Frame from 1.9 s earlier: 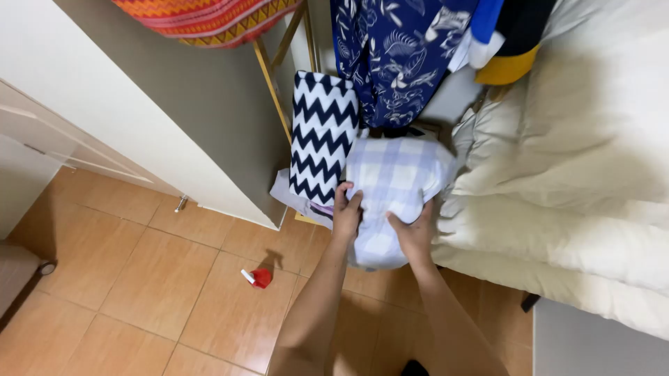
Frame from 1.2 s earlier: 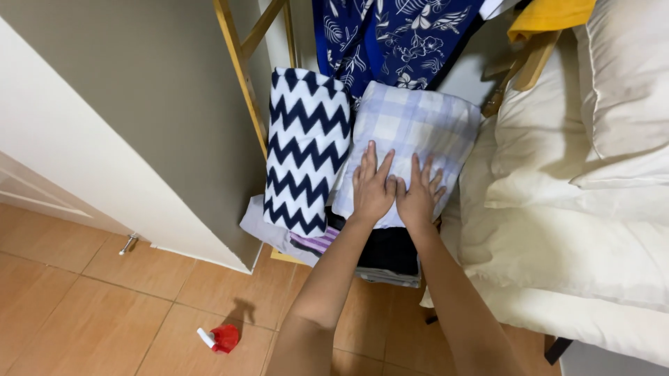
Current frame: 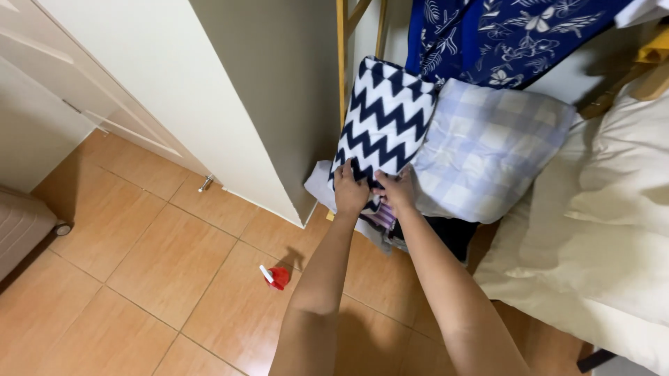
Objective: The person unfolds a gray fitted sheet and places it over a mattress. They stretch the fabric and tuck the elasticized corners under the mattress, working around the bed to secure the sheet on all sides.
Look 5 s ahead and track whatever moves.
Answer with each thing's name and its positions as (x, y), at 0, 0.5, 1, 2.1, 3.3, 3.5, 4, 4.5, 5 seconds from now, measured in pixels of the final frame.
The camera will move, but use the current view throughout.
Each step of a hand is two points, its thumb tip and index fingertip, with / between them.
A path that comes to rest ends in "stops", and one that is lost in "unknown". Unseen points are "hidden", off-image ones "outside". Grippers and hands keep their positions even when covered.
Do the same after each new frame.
navy and white chevron folded blanket: (385, 125) (412, 101) (405, 98) (542, 199) hidden hidden hidden hidden hidden
left hand: (362, 180)/(348, 159) (402, 175)/(402, 151) (401, 187)/(402, 175) outside outside outside outside outside outside
right hand: (377, 172)/(392, 166) (430, 140)/(450, 124) (413, 173)/(416, 159) outside outside outside outside outside outside

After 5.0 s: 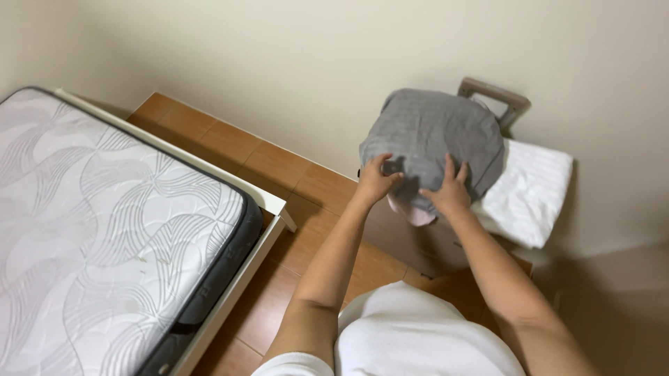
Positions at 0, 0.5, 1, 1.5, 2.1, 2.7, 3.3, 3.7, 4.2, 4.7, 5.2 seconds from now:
gray fitted sheet: (433, 144) (442, 117) (346, 129) (203, 320) (73, 357) outside (11, 287) outside outside outside outside
left hand: (401, 176)/(389, 154) (416, 153)/(397, 134) (344, 176)/(342, 169) (127, 348)/(146, 342) outside outside outside outside outside outside outside
right hand: (421, 190)/(450, 152) (484, 129)/(486, 124) (399, 132)/(379, 129) (194, 286)/(170, 292) (93, 269)/(78, 280) outside (53, 250)/(62, 246) outside outside outside outside

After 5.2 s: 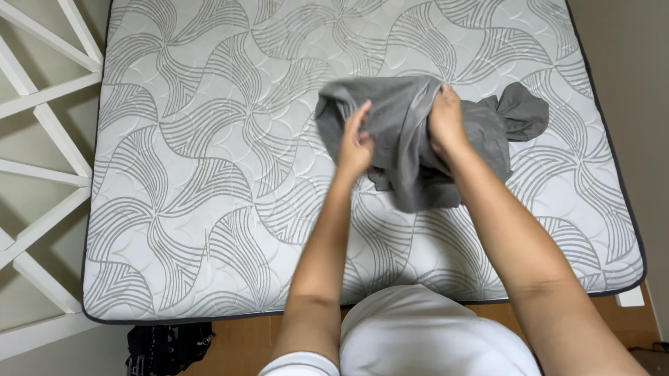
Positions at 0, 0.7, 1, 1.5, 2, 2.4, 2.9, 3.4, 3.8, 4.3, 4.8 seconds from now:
gray fitted sheet: (423, 136) (450, 132) (461, 128) (441, 148) (462, 197) (461, 183) (430, 187) (382, 181) (388, 181) (393, 197) (369, 204)
left hand: (369, 140)/(367, 102) (359, 121)/(361, 104) (380, 78)/(392, 62) (383, 186)/(391, 158) (455, 149)/(461, 142) (396, 182)/(397, 160) (405, 184)/(400, 184) (257, 161)/(256, 146) (208, 137)/(206, 126) (294, 187)/(297, 171) (246, 175)/(244, 163)
right hand: (433, 87)/(421, 79) (496, 83)/(515, 53) (395, 181)/(411, 161) (538, 83)/(504, 79) (444, 207)/(444, 179) (493, 149)/(485, 147) (408, 177)/(402, 181) (463, 130)/(450, 133) (553, 148)/(545, 145) (348, 186)/(338, 182) (358, 153)/(332, 155)

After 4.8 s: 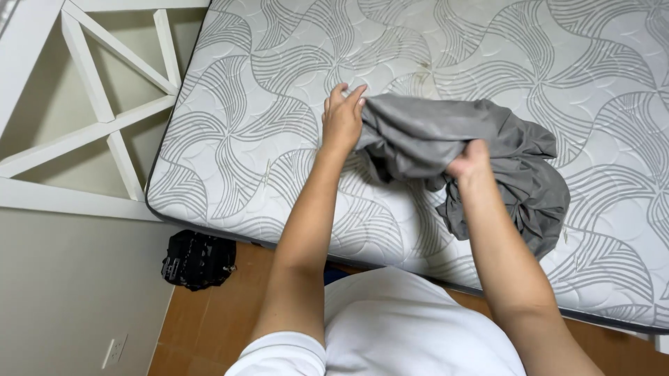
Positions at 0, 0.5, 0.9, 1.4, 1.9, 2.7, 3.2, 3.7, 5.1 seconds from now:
gray fitted sheet: (470, 162) (428, 136) (385, 134) (397, 160) (312, 146) (233, 174) (233, 187) (216, 166) (317, 166)
left hand: (364, 105)/(367, 92) (364, 171)/(386, 183) (262, 55)/(276, 52) (251, 118)/(253, 111) (215, 168)/(232, 151) (116, 216)/(122, 215) (145, 227)/(153, 226) (138, 204)/(151, 205) (157, 129)/(154, 115)
right hand: (470, 113)/(442, 111) (373, 63)/(357, 58) (361, 107)/(361, 98) (322, 224)/(325, 226) (242, 162)/(242, 151) (176, 152)/(176, 145) (158, 184)/(165, 178) (149, 187)/(145, 161) (301, 173)/(319, 159)

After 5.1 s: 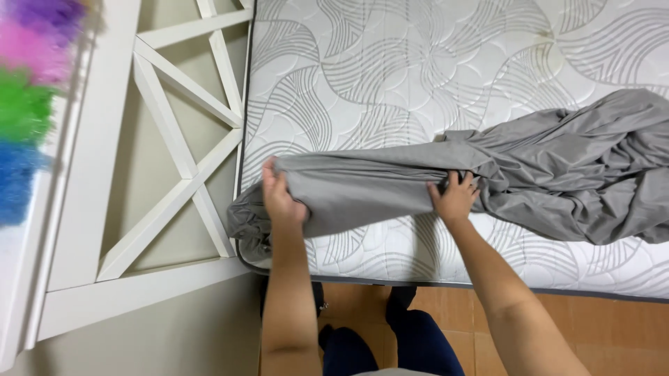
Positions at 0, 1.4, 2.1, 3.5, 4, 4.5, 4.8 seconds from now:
gray fitted sheet: (481, 178) (496, 143) (547, 154) (573, 167) (630, 178) (662, 199) (636, 204)
left hand: (284, 170)/(278, 155) (331, 43)/(330, 39) (549, 99)/(543, 90) (636, 117)/(645, 114) outside outside outside
right hand: (428, 186)/(449, 166) (589, 146)/(585, 142) (559, 156)/(595, 144) (625, 200)/(661, 165) outside outside outside

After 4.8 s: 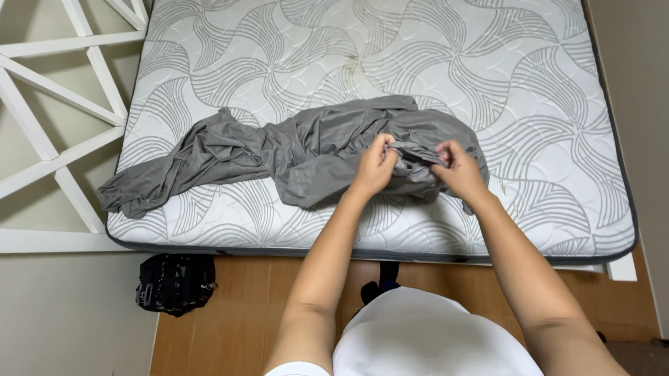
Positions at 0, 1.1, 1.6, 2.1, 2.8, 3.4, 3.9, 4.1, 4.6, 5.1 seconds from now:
gray fitted sheet: (319, 155) (384, 159) (394, 160) (481, 169) (514, 198) (578, 215) (556, 207) (550, 197) (563, 194) (560, 206)
left hand: (396, 151)/(395, 146) (540, 215)/(535, 205) (532, 230)/(522, 221) (644, 218)/(632, 209) (656, 245)/(644, 231) outside/(668, 260) (636, 279)/(626, 278) (638, 275)/(630, 276) (660, 259)/(639, 265) (634, 263)/(618, 270)
right hand: (430, 170)/(434, 153) (592, 135)/(565, 145) (573, 167)/(556, 171) (651, 127)/(620, 136) (637, 185)/(626, 199) (654, 199)/(638, 211) (631, 210)/(636, 211) (619, 191)/(621, 188) (658, 196)/(648, 195) outside

